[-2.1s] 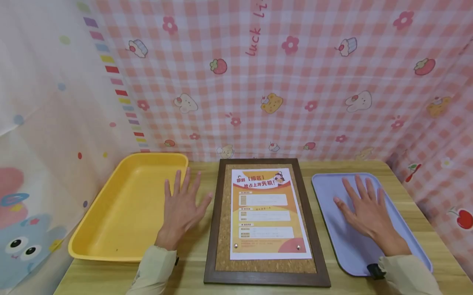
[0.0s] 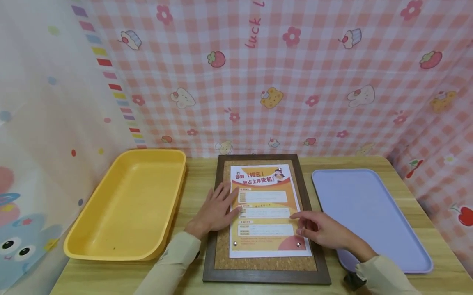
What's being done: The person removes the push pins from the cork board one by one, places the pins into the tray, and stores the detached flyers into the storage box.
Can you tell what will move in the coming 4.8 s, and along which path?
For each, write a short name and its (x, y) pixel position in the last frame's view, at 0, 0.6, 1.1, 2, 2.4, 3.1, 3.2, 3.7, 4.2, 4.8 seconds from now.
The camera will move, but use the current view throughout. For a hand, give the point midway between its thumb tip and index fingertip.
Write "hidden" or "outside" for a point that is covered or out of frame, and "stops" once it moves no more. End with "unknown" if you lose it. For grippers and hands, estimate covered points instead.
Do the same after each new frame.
right hand: (289, 221) (291, 232) (292, 237) stops

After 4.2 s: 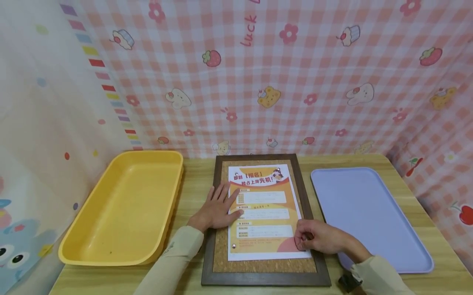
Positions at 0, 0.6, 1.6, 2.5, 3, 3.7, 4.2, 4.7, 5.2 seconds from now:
silver push pin: hidden hidden hidden hidden (314, 193) (323, 181) (330, 178) (333, 183) hidden
right hand: (294, 242) (293, 242) (295, 237) (298, 215) (311, 192) (320, 180) (325, 177) (328, 182) (326, 185)

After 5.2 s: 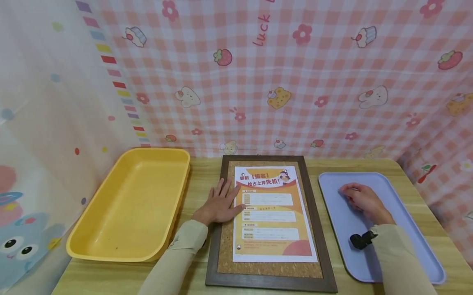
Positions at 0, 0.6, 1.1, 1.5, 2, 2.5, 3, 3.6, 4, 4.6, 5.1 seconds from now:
right hand: (334, 188) (333, 189) (333, 189) (333, 188) (333, 187) (327, 182) (304, 186) (282, 198) (266, 209) (249, 215) (238, 224)

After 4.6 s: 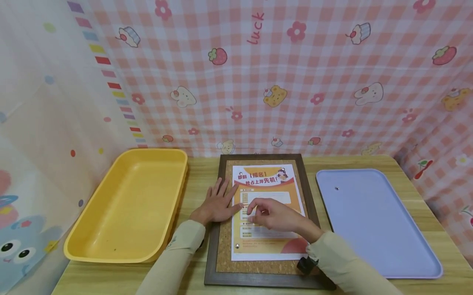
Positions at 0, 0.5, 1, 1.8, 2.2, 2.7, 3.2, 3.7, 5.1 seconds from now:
right hand: (246, 214) (236, 223) (233, 237) (235, 244) stops

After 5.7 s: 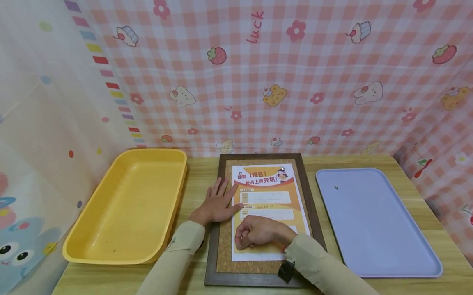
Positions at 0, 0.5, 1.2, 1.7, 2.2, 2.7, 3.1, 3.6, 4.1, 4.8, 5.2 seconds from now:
silver push pin: hidden hidden hidden hidden hidden hidden hidden (281, 212) (293, 204) (307, 196) (314, 191)
right hand: (238, 243) (239, 248) (238, 245) (239, 243) (245, 234) (252, 225) (263, 219) (279, 209) (291, 202) (303, 193) (311, 189)

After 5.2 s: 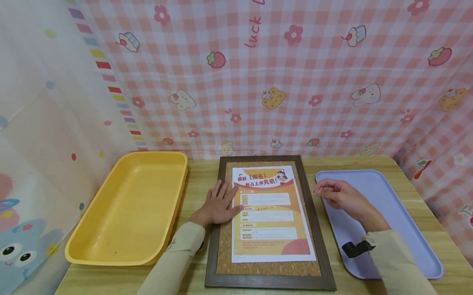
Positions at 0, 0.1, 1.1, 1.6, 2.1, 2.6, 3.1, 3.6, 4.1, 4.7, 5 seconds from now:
silver push pin: (313, 193) (316, 192) (332, 186) hidden hidden hidden hidden hidden hidden hidden hidden
right hand: (310, 190) (312, 189) (327, 185) (328, 186) (328, 189) (326, 191) stops

